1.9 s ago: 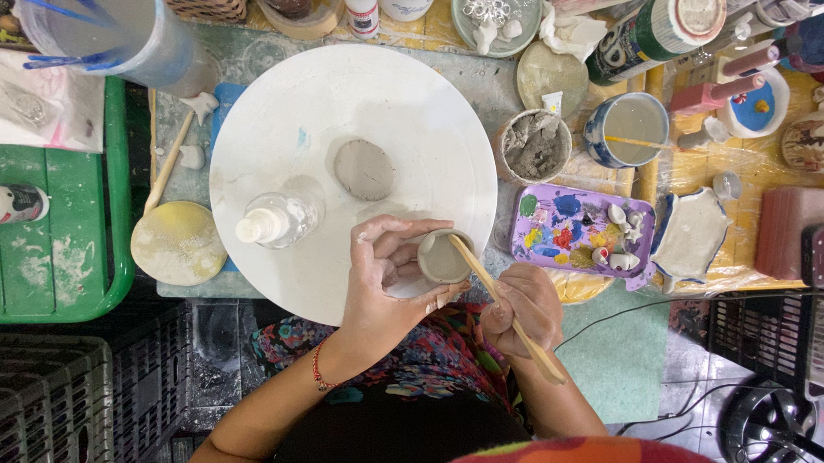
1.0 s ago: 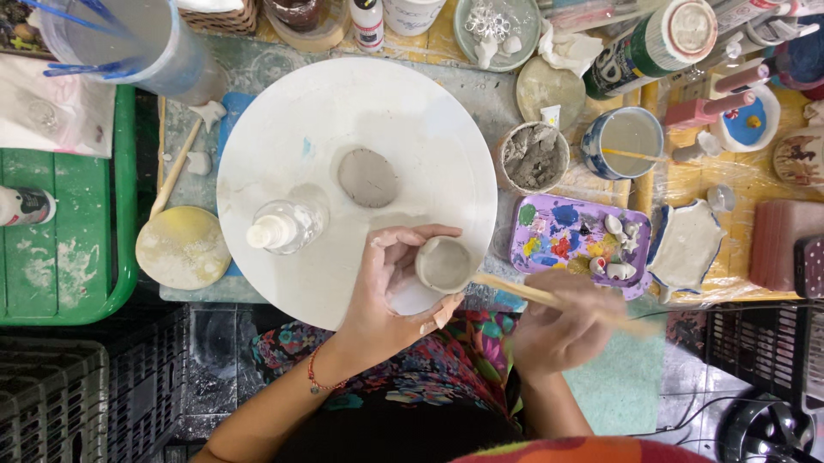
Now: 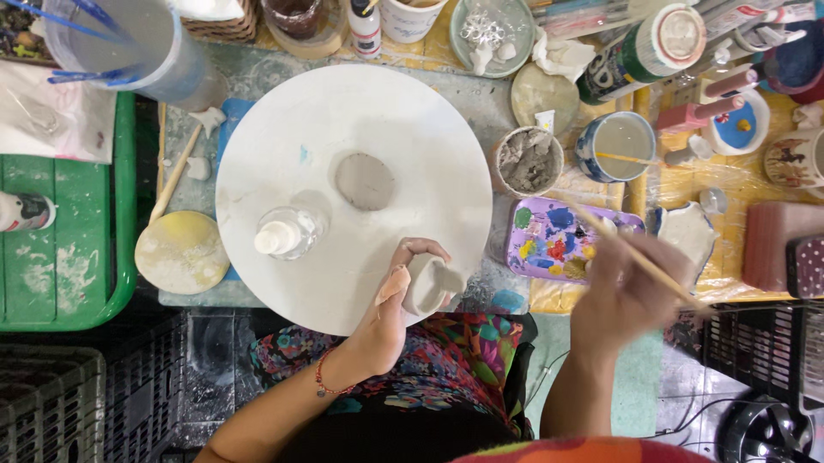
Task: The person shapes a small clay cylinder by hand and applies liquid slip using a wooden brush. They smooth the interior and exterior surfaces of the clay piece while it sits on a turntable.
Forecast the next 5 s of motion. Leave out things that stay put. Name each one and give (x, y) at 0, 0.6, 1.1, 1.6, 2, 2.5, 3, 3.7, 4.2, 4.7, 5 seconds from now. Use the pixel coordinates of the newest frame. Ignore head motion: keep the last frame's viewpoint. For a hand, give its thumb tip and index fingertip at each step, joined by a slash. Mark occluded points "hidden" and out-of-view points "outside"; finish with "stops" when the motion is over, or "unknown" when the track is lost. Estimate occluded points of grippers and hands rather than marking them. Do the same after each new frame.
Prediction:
small gray clay cup: (431, 283) (482, 236) (478, 227) (477, 230) (476, 235) (471, 240) (463, 266) (471, 293) (471, 289) (466, 281) (464, 280)
flat wooden modeling tool: (636, 258) (665, 204) (631, 172) (614, 202) (527, 340) (510, 320) (534, 313) (580, 317) (558, 296) (506, 343) (478, 358)
blue water cup with a thin yellow brush: (617, 148) (617, 148) (617, 148) (624, 176) (520, 299) (525, 284) (514, 300) stops
left hand: (400, 266)/(441, 262) (486, 262)/(467, 206) (475, 250)/(465, 201) (475, 254)/(462, 201) (472, 259)/(461, 208) (461, 254)/(465, 212) (427, 243)/(474, 242) (453, 278)/(498, 280) (465, 272)/(489, 276) (447, 255)/(482, 267) (440, 252)/(477, 267)
right hand: (627, 244)/(630, 245) (655, 196)/(660, 191) (584, 167)/(697, 144) (578, 187)/(685, 158) (484, 326)/(558, 278) (475, 318)/(525, 271) (523, 331)/(510, 298) (554, 307)/(554, 304) (521, 290)/(522, 284) (477, 330)/(480, 314) (463, 340)/(456, 334)

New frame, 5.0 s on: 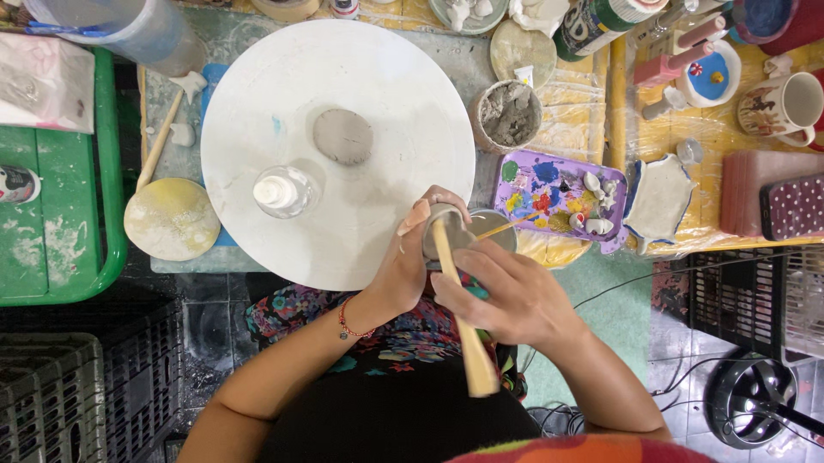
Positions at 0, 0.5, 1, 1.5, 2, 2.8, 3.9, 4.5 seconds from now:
small gray clay cup: (445, 233) (444, 211) (441, 206) (440, 211) (441, 215) (428, 227) (435, 228) (443, 219)
flat wooden modeling tool: (462, 306) (524, 268) (473, 260) (466, 271) (473, 272) (515, 275) (608, 292) (570, 268)
left hand: (420, 204)/(459, 221) (422, 205)/(445, 182) (423, 209)/(439, 177) (403, 201)/(440, 182) (408, 202)/(444, 188) (398, 194)/(451, 214) (410, 199)/(452, 211) (414, 193)/(459, 196)
right hand: (448, 293)/(439, 281) (506, 256)/(506, 244) (454, 235)/(469, 227) (446, 253)/(453, 242) (453, 250)/(462, 249) (503, 264)/(493, 247) (605, 285)/(590, 275) (581, 263)/(574, 257)

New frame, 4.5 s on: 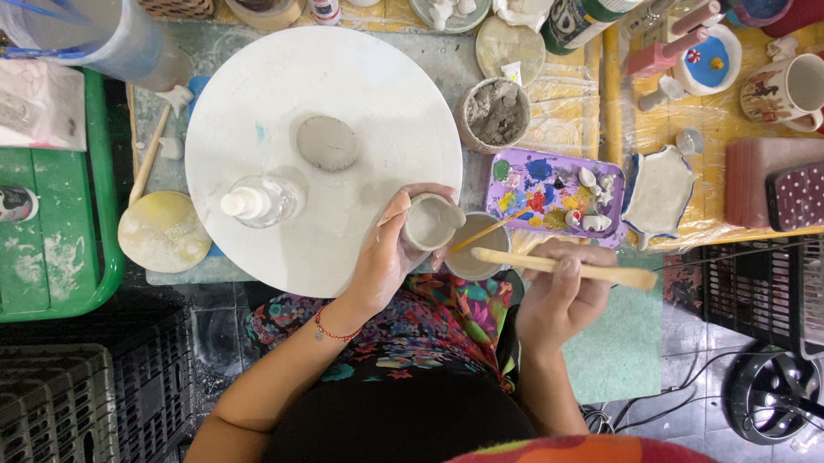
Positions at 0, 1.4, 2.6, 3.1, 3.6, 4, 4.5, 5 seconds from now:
small gray clay cup: (431, 221) (418, 232) (413, 225) (429, 215) (425, 215) (428, 214) (420, 208) (431, 218)
flat wooden modeling tool: (564, 268) (487, 284) (467, 289) (452, 280) (483, 279) (476, 272) (460, 286) (482, 254)
left hand: (401, 196)/(448, 197) (378, 191)/(437, 214) (377, 202)/(424, 201) (395, 196)/(433, 187) (391, 199)/(429, 185) (393, 200)/(431, 186) (390, 195)/(425, 174) (409, 209)/(440, 191)
right hand: (575, 262)/(568, 256) (465, 281)/(473, 276) (437, 280)/(447, 269) (434, 275)/(440, 272) (455, 272)/(472, 262) (456, 264)/(470, 259) (436, 281)/(448, 272) (465, 238)/(471, 240)

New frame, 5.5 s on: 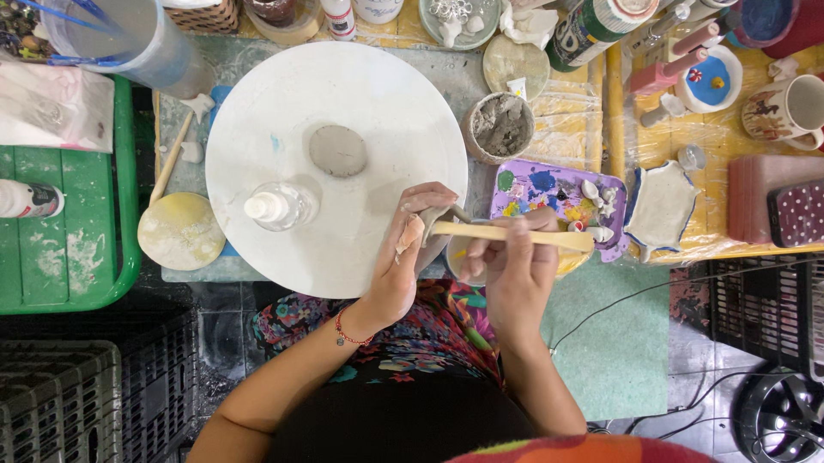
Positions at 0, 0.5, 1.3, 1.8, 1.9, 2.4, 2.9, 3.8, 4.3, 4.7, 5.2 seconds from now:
small gray clay cup: (438, 225) (419, 240) (413, 248) (436, 236) (436, 237) (436, 227) (433, 229) (425, 245) (438, 228) (442, 222) (450, 219)
flat wooden modeling tool: (512, 235) (475, 298) (468, 302) (498, 288) (483, 285) (479, 291) (507, 276) (480, 296) (533, 269) (522, 275) (543, 264)
left hand: (418, 220)/(450, 203) (398, 208)/(427, 215) (396, 208)/(420, 222) (414, 217)/(436, 209) (415, 216)/(436, 208) (415, 225)/(424, 200) (409, 220)/(422, 202) (402, 206)/(437, 223) (410, 209)/(438, 202) (419, 211)/(435, 195) (436, 226)/(451, 189)
right hand: (524, 225)/(515, 231) (447, 282)/(456, 274) (449, 316)/(451, 295) (473, 283)/(489, 277) (453, 290)/(465, 273) (445, 302)/(460, 274) (513, 282)/(496, 264) (449, 310)/(458, 282) (561, 256)/(530, 265) (513, 267)/(519, 271) (549, 257)/(548, 258)

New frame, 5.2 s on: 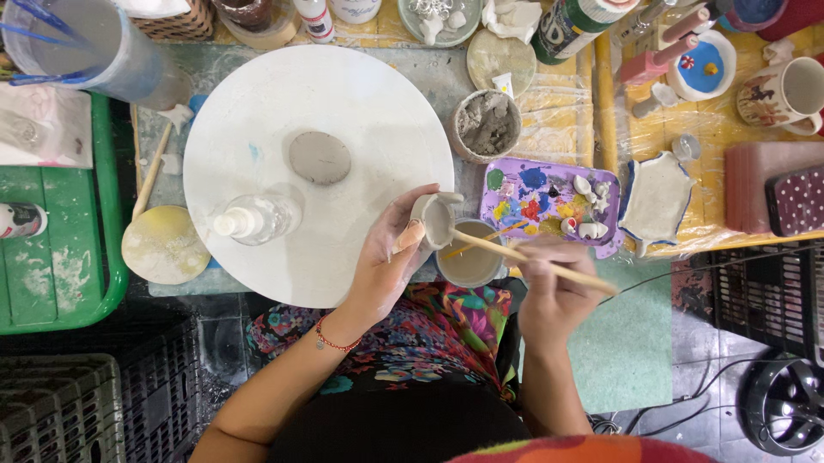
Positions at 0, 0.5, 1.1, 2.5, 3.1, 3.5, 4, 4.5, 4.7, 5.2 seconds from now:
small gray clay cup: (435, 220) (436, 221) (443, 235) (442, 225) (450, 237) (453, 239) (438, 223) (439, 221) (438, 221) (431, 225)
flat wooden modeling tool: (532, 261) (499, 281) (521, 243) (493, 287) (524, 248) (490, 237) (510, 267) (509, 260) (508, 261) (503, 269)
left hand: (421, 228)/(435, 189) (435, 238)/(435, 192) (453, 256)/(448, 203) (447, 243)/(444, 199) (456, 260)/(454, 211) (464, 266)/(455, 223) (424, 231)/(432, 196) (428, 234)/(433, 196) (428, 235)/(431, 196) (417, 235)/(424, 199)
right hand: (538, 254)/(537, 254) (473, 278)/(486, 262) (542, 233)/(528, 242) (467, 287)/(480, 266) (539, 227)/(520, 237) (509, 229)/(506, 243) (518, 256)/(504, 249) (508, 247)/(498, 242) (504, 244)/(495, 239) (490, 265)/(486, 258)

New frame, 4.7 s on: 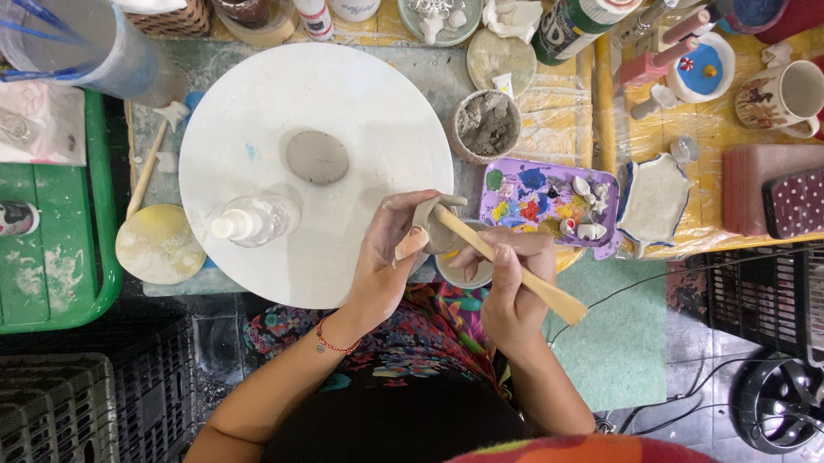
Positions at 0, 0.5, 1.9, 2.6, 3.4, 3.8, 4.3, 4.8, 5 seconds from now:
small gray clay cup: (439, 223) (432, 226) (439, 232) (423, 244) (420, 261) (417, 268) stops
flat wooden modeling tool: (510, 264) (504, 272) (514, 274) (539, 273) (511, 286) (476, 292) (480, 303) (498, 309) (495, 313)
left hand: (429, 237)/(432, 197) (418, 237)/(425, 200) (415, 236)/(435, 204) (394, 205)/(434, 218) (382, 222)/(443, 252) (372, 227)/(444, 268) stops
right hand: (507, 246)/(496, 241) (492, 268)/(487, 260) (496, 262)/(489, 253) (531, 276)/(519, 261) (518, 281)/(507, 273) (475, 296)/(471, 287) (478, 302)/(472, 294) (497, 306)/(493, 299) (491, 318)/(502, 309)

